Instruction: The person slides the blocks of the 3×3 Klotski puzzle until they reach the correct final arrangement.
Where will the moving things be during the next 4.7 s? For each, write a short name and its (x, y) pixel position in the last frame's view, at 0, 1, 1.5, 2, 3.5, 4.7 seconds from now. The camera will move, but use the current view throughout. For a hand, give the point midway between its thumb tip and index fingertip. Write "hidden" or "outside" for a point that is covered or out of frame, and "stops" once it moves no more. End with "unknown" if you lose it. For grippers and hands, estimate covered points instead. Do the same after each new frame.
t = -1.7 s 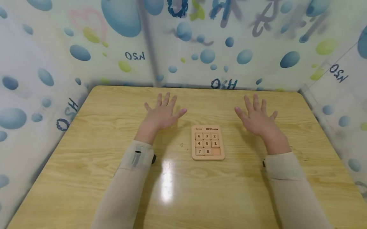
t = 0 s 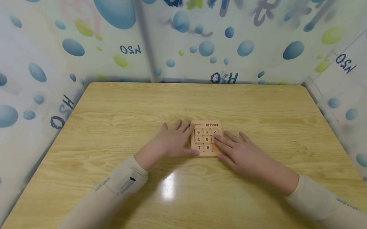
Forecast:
wooden number 1 tile: (215, 139) (215, 141) (216, 142) (216, 148) stops
wooden number 5 tile: (207, 139) (207, 139) (207, 139) (207, 139) (215, 140) (215, 140)

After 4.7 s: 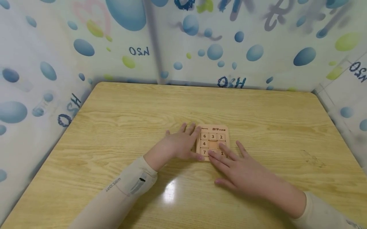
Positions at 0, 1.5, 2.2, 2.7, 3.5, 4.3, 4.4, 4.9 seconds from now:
wooden number 1 tile: (222, 153) hidden (221, 153) (213, 152) stops
wooden number 8 tile: hidden (213, 144) (213, 144) (213, 144) (213, 144) (213, 144) (215, 144) (221, 145)

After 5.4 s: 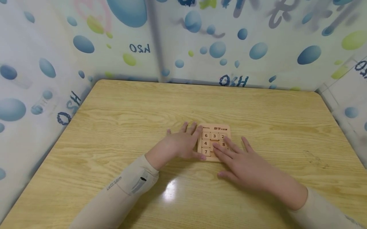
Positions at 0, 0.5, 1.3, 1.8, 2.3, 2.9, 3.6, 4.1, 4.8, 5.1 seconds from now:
wooden number 1 tile: (214, 147) (215, 144) (215, 144) (215, 144) (215, 144) (211, 144) (205, 143) stops
wooden number 2 tile: (222, 137) (222, 137) (222, 137) (222, 137) (222, 137) (222, 137) (222, 137) (222, 136) (214, 136) (214, 136)
wooden number 3 tile: (214, 136) (214, 136) (214, 136) (214, 136) (214, 136) (214, 136) (214, 137) (215, 145) stops
wooden number 4 tile: (206, 143) (206, 143) (206, 143) (206, 147) (206, 152) stops
wooden number 7 tile: (206, 151) (206, 152) hidden hidden hidden (215, 152) stops

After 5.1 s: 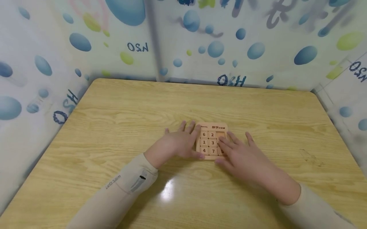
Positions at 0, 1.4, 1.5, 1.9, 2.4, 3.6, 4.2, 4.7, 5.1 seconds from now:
wooden number 2 tile: (212, 135) (212, 135) (212, 135) (213, 143) (213, 143) (205, 142) stops
wooden number 3 tile: (213, 142) (213, 142) (213, 142) (213, 142) (213, 142) (213, 142) (213, 142) (213, 142) (222, 140)
wooden number 6 tile: (204, 134) (204, 134) (204, 134) (204, 134) (212, 135) (213, 134) (213, 137) (213, 142) (213, 142)
wooden number 8 tile: (221, 141) (221, 135) (221, 135) (221, 135) (221, 135) (221, 135) (221, 135) (221, 135) (213, 135)
right hand: (213, 150) (200, 150) (201, 149) (204, 155) (205, 145) (200, 152) (207, 148) (213, 143) (212, 149)

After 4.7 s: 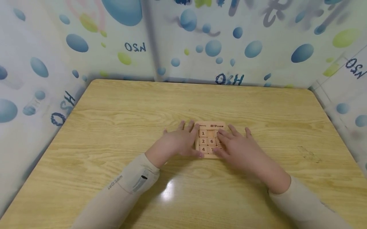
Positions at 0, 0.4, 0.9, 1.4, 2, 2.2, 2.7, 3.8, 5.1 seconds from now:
wooden number 3 tile: (220, 142) (220, 139) (219, 134) (219, 134) (219, 134) (219, 133) (210, 133) stops
wooden number 6 tile: (212, 141) (212, 141) (212, 141) (220, 141) hidden hidden hidden (220, 140) (219, 132)
wooden number 8 tile: (220, 134) (211, 134) (211, 134) (211, 134) (211, 141) (216, 138) stops
right hand: (212, 142) (211, 148) (211, 145) (211, 146) (208, 150) (209, 146) (205, 142) (210, 148) (201, 150)

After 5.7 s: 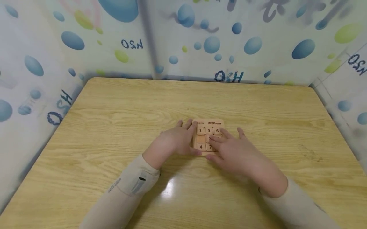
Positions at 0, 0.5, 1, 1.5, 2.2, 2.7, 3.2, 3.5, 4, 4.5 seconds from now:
wooden number 1 tile: (201, 131) (201, 139) stops
wooden number 2 tile: (209, 139) (210, 138) (210, 138) (210, 138) (210, 138) (209, 139) (209, 131) stops
wooden number 3 tile: (209, 130) (209, 130) (209, 130) (209, 130) (209, 130) (200, 130) stops
right hand: (203, 147) (196, 150) (204, 140) (208, 140) (205, 143) (202, 147) (202, 141) (202, 142) (211, 140) (205, 147)

